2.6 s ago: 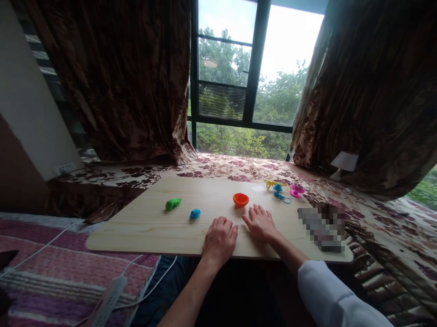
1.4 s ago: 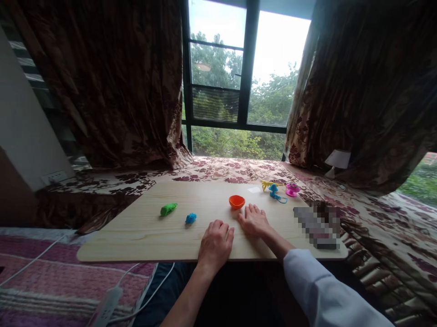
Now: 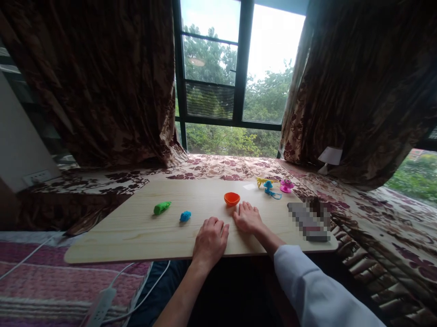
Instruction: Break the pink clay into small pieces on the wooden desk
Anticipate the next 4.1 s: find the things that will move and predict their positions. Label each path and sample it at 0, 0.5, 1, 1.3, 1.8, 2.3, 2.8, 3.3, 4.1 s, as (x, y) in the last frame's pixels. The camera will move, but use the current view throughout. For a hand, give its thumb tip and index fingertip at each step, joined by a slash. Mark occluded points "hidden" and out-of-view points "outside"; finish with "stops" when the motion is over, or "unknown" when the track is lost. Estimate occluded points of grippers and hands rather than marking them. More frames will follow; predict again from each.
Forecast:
left hand: (228, 225)/(227, 228) (227, 226)/(226, 229) (226, 226)/(226, 230) (227, 226)/(227, 230) (226, 226)/(226, 230) (227, 226)/(226, 230) (227, 226)/(227, 230) (227, 226)/(227, 229) (247, 223)/(250, 217)
right hand: (235, 212)/(240, 204) (239, 233)/(243, 219) (238, 233)/(242, 219) (237, 228)/(242, 215) (240, 244)/(242, 225) unknown

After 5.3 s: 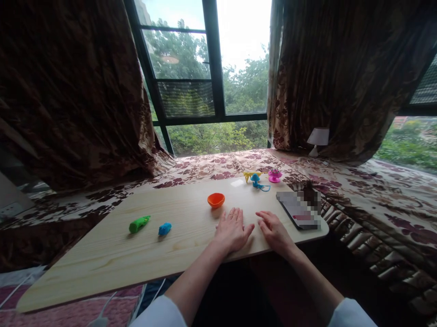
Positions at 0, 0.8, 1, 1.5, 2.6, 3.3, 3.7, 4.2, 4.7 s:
pink clay roll: hidden hidden (231, 233) hidden (227, 223) (227, 208) (232, 216) hidden hidden
short pink clay lump: hidden hidden hidden hidden hidden (222, 220) (194, 211) (190, 215) (190, 217)
left hand: (254, 224)/(244, 210) (253, 216)/(242, 205) (253, 233)/(243, 215) (254, 214)/(242, 204) (228, 221)/(231, 230) (220, 215)/(223, 224) (195, 209)/(196, 207) (186, 216)/(188, 209) (155, 222)/(158, 216)
right hand: (261, 220)/(255, 213) (264, 218)/(258, 212) (264, 218)/(258, 211) (264, 218)/(257, 211) (231, 225)/(228, 224) (233, 207)/(230, 212) (233, 217)/(232, 220) (224, 224)/(224, 214) (222, 222)/(228, 211)

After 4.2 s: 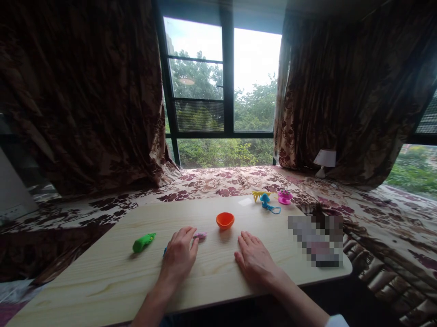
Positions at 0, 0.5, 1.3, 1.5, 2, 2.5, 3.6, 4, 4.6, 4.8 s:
left hand: (198, 238)/(200, 229) (166, 243)/(169, 235) (174, 250)/(174, 244) (174, 247)/(176, 246) (173, 248)/(172, 241) (169, 246)/(171, 243) (164, 245)/(169, 243) stops
right hand: (238, 251)/(237, 238) (236, 248)/(240, 235) (238, 261)/(241, 242) (238, 285)/(239, 257) (239, 291)/(240, 258) (236, 271)/(241, 246) (230, 239)/(238, 225) (235, 297)/(238, 261) (234, 301)/(238, 264) (231, 264)/(238, 243)

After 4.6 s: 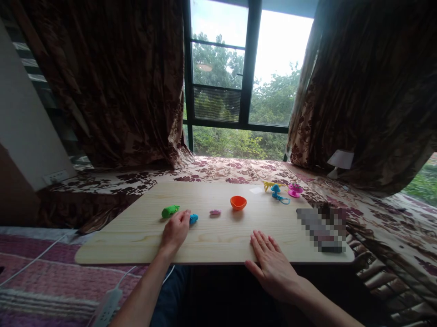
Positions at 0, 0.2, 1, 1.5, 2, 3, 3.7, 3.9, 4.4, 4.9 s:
pink clay roll: hidden hidden hidden hidden (261, 247) hidden hidden (254, 228) (270, 234) (264, 234)
left hand: (189, 211)/(191, 212) (189, 212)/(192, 213) (190, 214)/(189, 211) (189, 211)/(189, 213) (186, 211)/(189, 213) (187, 211)/(189, 212) (186, 210)/(188, 210) (199, 213)/(200, 210) (270, 239)/(269, 241) (259, 236)/(261, 237)
right hand: (247, 259)/(250, 235) (244, 234)/(249, 221) (241, 231)/(247, 218) (245, 253)/(249, 233) (248, 274)/(249, 244) (242, 232)/(247, 219) (240, 227)/(246, 215) (254, 219)/(250, 211) (274, 228)/(264, 220) (272, 219)/(264, 212)

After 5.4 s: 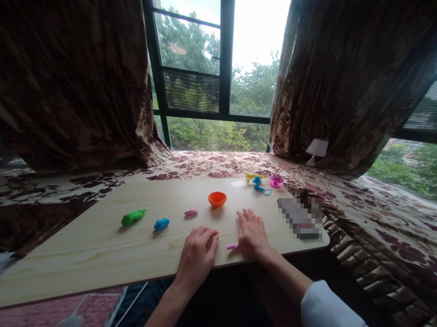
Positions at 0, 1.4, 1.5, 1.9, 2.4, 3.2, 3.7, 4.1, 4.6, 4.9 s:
pink clay roll: (235, 246) (235, 239) (234, 233) (239, 232) (224, 233) (208, 227) (205, 224) (206, 220) (211, 223) (209, 223)
small pink clay bit: hidden hidden hidden hidden hidden hidden (223, 200) (217, 209) stops
left hand: (219, 237)/(222, 236) (214, 237)/(220, 229) (214, 237)/(219, 229) (234, 238)/(236, 233) (225, 232)/(226, 225) (209, 223)/(212, 233) (207, 222)/(208, 226) (209, 220)/(210, 219) (212, 221)/(215, 227) (210, 221)/(213, 224)
right hand: (242, 226)/(238, 212) (245, 218)/(242, 205) (243, 211)/(240, 199) (248, 199)/(244, 191) (239, 231)/(231, 230) (211, 225)/(207, 226) (222, 210)/(219, 211) (231, 214)/(225, 206) (217, 225)/(212, 229) (212, 220)/(209, 224)

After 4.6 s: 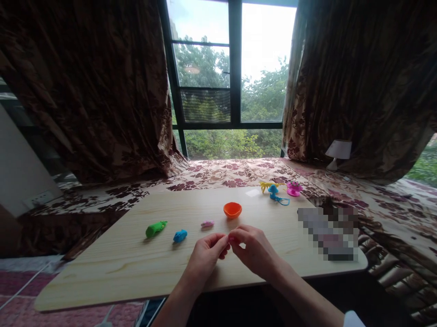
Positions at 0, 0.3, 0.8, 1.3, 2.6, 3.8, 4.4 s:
pink clay roll: (228, 239) (226, 237) (216, 234) (226, 239) (228, 244) (224, 242) (212, 240)
left hand: (230, 237)/(233, 243) (227, 236)/(231, 240) (218, 235)/(221, 232) (225, 239)/(228, 238) (228, 242)/(229, 245) (224, 240)/(226, 240) (211, 240)/(210, 237)
right hand: (235, 241)/(230, 245) (229, 235)/(227, 238) (238, 232)/(231, 232) (231, 243)/(227, 244) (232, 245)/(230, 249) (229, 244)/(227, 247) (227, 235)/(227, 242)

